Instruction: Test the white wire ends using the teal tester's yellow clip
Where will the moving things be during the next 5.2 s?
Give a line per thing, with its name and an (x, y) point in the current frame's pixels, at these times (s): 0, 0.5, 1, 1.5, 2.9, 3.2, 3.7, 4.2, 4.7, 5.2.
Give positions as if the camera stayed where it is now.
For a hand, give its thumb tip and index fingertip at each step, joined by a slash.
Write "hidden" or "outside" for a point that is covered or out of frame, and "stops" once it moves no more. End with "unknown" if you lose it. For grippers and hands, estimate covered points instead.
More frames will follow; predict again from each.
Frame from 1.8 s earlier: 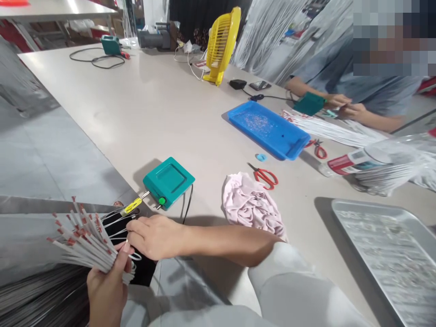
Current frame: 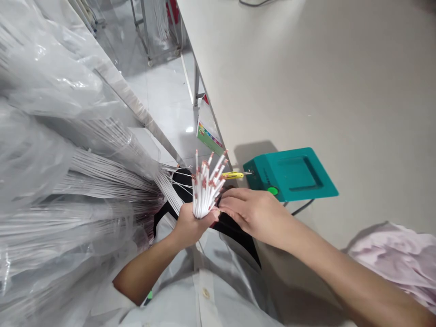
bundle of white wires with red tips: (205, 194) (190, 188) (194, 191) (203, 192) (214, 195) (201, 194) (203, 192) (193, 176) (195, 165) (202, 168)
left hand: (220, 210)/(217, 218) (211, 201)/(211, 205) (215, 212)/(214, 219) (217, 211)/(220, 217) (218, 220)/(219, 220) (214, 215)/(215, 217) (214, 209)/(213, 214) (212, 192)/(209, 181) (218, 180)/(214, 169) (219, 184)/(215, 172)
right hand: (223, 207)/(221, 210) (226, 208)/(221, 206) (215, 212)/(213, 212) (220, 208)/(218, 207) (221, 215)/(224, 223) (225, 214)/(223, 218) (215, 207)/(215, 209) (235, 182)/(230, 172) (237, 176)/(239, 176) (234, 180)/(235, 168)

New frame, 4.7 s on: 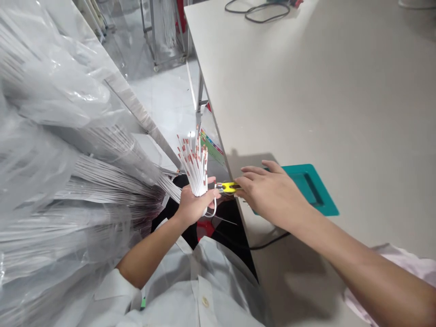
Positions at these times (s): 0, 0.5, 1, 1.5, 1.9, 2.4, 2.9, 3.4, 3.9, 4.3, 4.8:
bundle of white wires with red tips: (196, 174) (203, 177) (197, 181) (188, 191) (197, 197) (208, 197) (183, 188) (195, 196) (200, 195) (188, 190) (192, 197)
left hand: (218, 191)/(215, 179) (220, 195)/(216, 182) (214, 199)/(211, 185) (212, 210)/(214, 213) (214, 220)/(215, 223) (222, 222)/(218, 224) (206, 201)/(206, 202) (213, 210)/(210, 213) (211, 218)/(206, 225) (208, 210)/(205, 212) (210, 223)/(208, 226)
right hand: (238, 188)/(240, 188) (235, 191)/(236, 180) (226, 199)/(232, 174) (218, 212)/(211, 203) (241, 209)/(238, 208) (213, 210)/(212, 215) (213, 210)/(210, 216) (215, 211)/(210, 208) (220, 217)/(212, 220) (227, 212)/(217, 209) (210, 218)/(207, 221)

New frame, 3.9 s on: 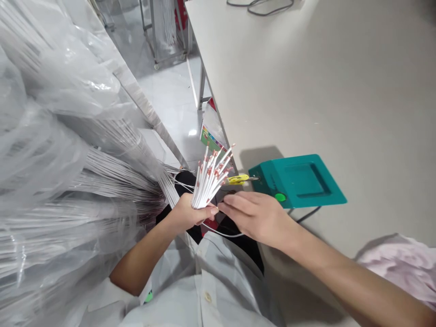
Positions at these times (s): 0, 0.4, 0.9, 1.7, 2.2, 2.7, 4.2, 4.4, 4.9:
bundle of white wires with red tips: (206, 187) (194, 183) (199, 189) (196, 192) (194, 188) (205, 194) (208, 171) (211, 173) (206, 173)
left hand: (218, 210)/(213, 217) (214, 201)/(212, 204) (218, 214)/(215, 217) (218, 207)/(220, 212) (216, 201)/(218, 206) (217, 206)/(221, 203) (227, 188)/(221, 175) (228, 189)/(222, 176) (223, 190)/(217, 177)
right hand: (227, 207)/(220, 210) (235, 203)/(225, 200) (218, 208)/(215, 211) (221, 204)/(218, 202) (229, 205)/(223, 199) (227, 203)/(224, 210) (254, 176)/(247, 182) (243, 182)/(240, 174) (232, 191)/(232, 163)

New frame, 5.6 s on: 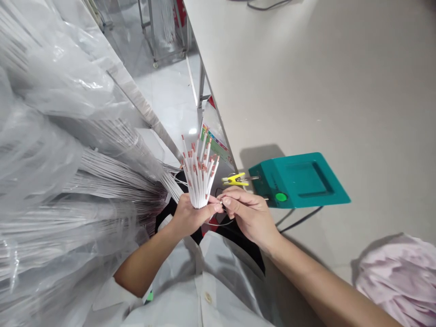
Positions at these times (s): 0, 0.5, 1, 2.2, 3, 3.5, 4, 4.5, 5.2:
bundle of white wires with red tips: (199, 185) (200, 185) (193, 183) (214, 194) (206, 194) (186, 189) stops
left hand: (222, 204)/(223, 209) (220, 201)/(219, 200) (215, 195)/(214, 200) (220, 216)/(214, 221) (217, 211)/(214, 213) (212, 211)/(212, 213) (215, 206)/(215, 211) (214, 202)/(216, 206) (214, 207)/(216, 210)
right hand: (223, 198)/(220, 198) (227, 195)/(221, 190) (224, 195)/(223, 204) (227, 213)/(219, 216) (222, 207)/(215, 207) (215, 203)/(212, 204) (216, 201)/(213, 201) (223, 207)/(216, 204) (217, 200)/(215, 205)

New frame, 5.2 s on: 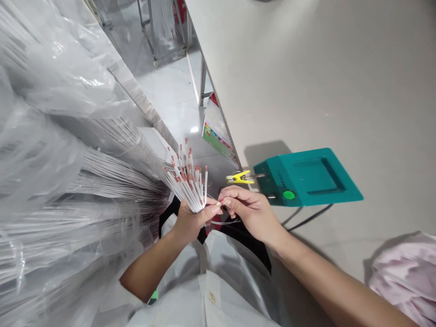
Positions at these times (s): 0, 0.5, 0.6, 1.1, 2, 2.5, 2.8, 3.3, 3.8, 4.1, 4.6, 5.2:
bundle of white wires with red tips: (191, 190) (194, 190) (194, 190) (186, 186) (211, 193) (209, 195) (214, 197) (207, 193) (203, 184) (206, 175) (211, 170) (210, 171)
left hand: (218, 206)/(221, 210) (220, 206)/(221, 209) (220, 205)/(221, 209) (213, 198)/(215, 202) (218, 204)/(218, 212) (222, 206)/(224, 208) (221, 212)/(222, 208) (225, 210)/(222, 212) (222, 201)/(219, 186) (227, 192)/(223, 179) (231, 187)/(223, 175) (230, 187)/(224, 175)
right hand: (222, 199)/(220, 204) (224, 200)/(222, 204) (226, 201)/(221, 203) (228, 211)/(223, 211) (234, 207)/(227, 205) (231, 205)/(224, 202) (229, 208)/(228, 215) (228, 208)/(222, 205) (250, 186)/(241, 173) (255, 175)/(247, 178) (258, 174)/(253, 183) (242, 186)/(239, 162)

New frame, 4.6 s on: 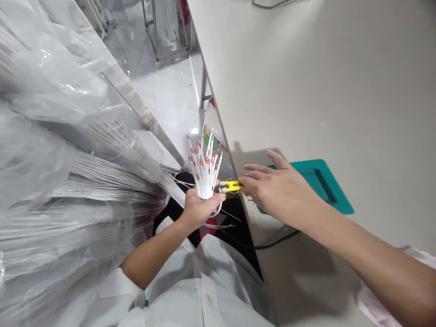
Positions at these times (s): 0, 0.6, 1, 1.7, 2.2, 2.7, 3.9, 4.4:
bundle of white wires with red tips: (205, 176) (204, 177) (191, 184) (197, 197) (208, 196) (170, 189) (193, 197) (185, 197)
left hand: (224, 194)/(217, 181) (222, 194)/(218, 181) (214, 203)/(208, 190) (215, 224)/(212, 226) (220, 219)/(219, 220) (195, 192)/(193, 197) (212, 208)/(215, 215) (210, 207)/(212, 213)
right hand: (250, 182)/(246, 191) (235, 193)/(232, 170) (232, 204)/(223, 194) (222, 207)/(216, 209) (216, 208)/(213, 206) (220, 204)/(220, 214) (213, 204)/(211, 207) (217, 207)/(212, 211)

